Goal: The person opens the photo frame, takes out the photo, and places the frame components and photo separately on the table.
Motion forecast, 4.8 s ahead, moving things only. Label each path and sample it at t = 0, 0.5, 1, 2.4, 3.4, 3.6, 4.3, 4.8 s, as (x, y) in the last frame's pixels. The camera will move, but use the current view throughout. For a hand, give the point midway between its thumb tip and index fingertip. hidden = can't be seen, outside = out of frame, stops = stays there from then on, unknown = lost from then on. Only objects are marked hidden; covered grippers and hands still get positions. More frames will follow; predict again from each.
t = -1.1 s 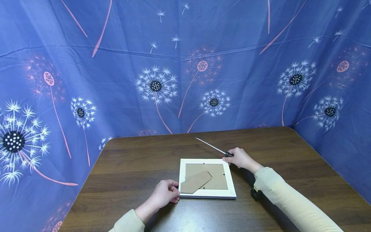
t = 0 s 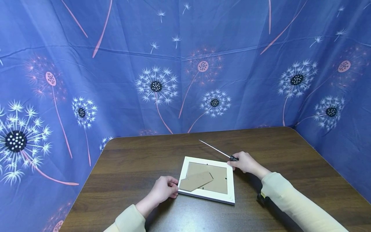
black-handled screwdriver: (222, 153) (224, 155) (225, 157) (228, 164) (227, 170) (227, 172) (225, 176) (223, 180)
left hand: (182, 189) (181, 187) (180, 185) (180, 178) (180, 172) (180, 170) (181, 166) (181, 164)
right hand: (234, 166) (236, 168) (237, 171) (241, 178) (241, 186) (241, 187) (240, 192) (238, 196)

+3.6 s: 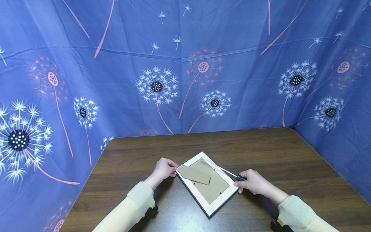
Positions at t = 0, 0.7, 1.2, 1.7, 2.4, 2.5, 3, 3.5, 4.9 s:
black-handled screwdriver: (227, 171) (225, 176) (223, 179) (221, 182) (217, 186) (217, 186) (215, 188) (215, 189) (218, 175)
left hand: (180, 170) (181, 166) (182, 164) (183, 162) (184, 160) (185, 160) (186, 158) (186, 158) (185, 185)
right hand: (241, 187) (240, 192) (238, 196) (237, 199) (234, 203) (233, 203) (231, 205) (231, 205) (239, 182)

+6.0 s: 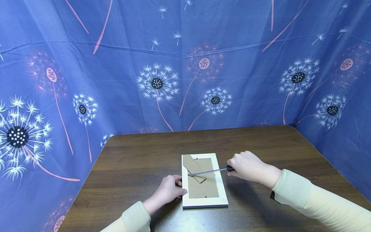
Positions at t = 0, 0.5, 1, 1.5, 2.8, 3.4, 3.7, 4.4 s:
black-handled screwdriver: (217, 170) (215, 168) (216, 168) (215, 167) (214, 164) (210, 162) (206, 160) (195, 158)
right hand: (236, 175) (235, 170) (236, 170) (235, 170) (233, 165) (228, 161) (225, 158) (208, 152)

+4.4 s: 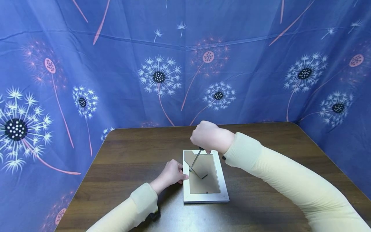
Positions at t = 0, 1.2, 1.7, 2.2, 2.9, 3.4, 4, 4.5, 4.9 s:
black-handled screwdriver: (198, 155) hidden hidden (189, 163) (207, 157) (216, 162) (220, 162) (213, 146) (210, 140)
left hand: (190, 179) (189, 180) (190, 175) (189, 180) (191, 178) (191, 174) (188, 178) (188, 193) (189, 199)

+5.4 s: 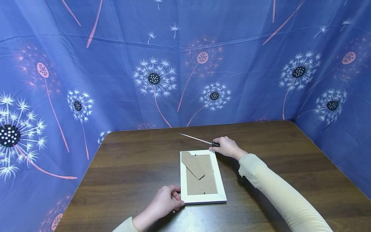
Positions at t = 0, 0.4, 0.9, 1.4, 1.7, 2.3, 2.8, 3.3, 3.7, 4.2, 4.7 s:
black-handled screwdriver: (204, 141) (204, 142) (205, 141) (206, 142) (207, 143) (211, 143) (215, 145) (217, 146) (220, 148) (222, 150) (224, 153)
left hand: (186, 200) (186, 200) (186, 201) (186, 201) (185, 200) (183, 197) (182, 195) (181, 194) (179, 191) (178, 186) (177, 183)
right hand: (215, 149) (215, 151) (216, 152) (217, 153) (218, 153) (222, 155) (226, 157) (229, 159) (231, 160) (233, 163) (236, 166)

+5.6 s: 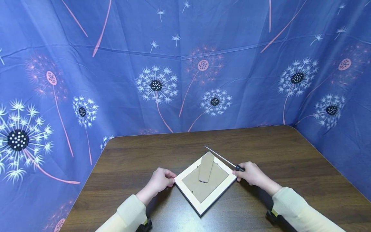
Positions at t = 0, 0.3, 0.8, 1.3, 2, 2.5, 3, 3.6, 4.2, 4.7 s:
black-handled screwdriver: (227, 161) (228, 163) (229, 165) (229, 169) (228, 172) (228, 175) (227, 176) (226, 178) (226, 178) (223, 174)
left hand: (179, 182) (179, 180) (180, 177) (179, 173) (180, 169) (181, 167) (183, 164) (183, 163) (181, 169) (183, 180)
right hand: (239, 176) (240, 177) (241, 181) (241, 184) (240, 188) (240, 191) unknown

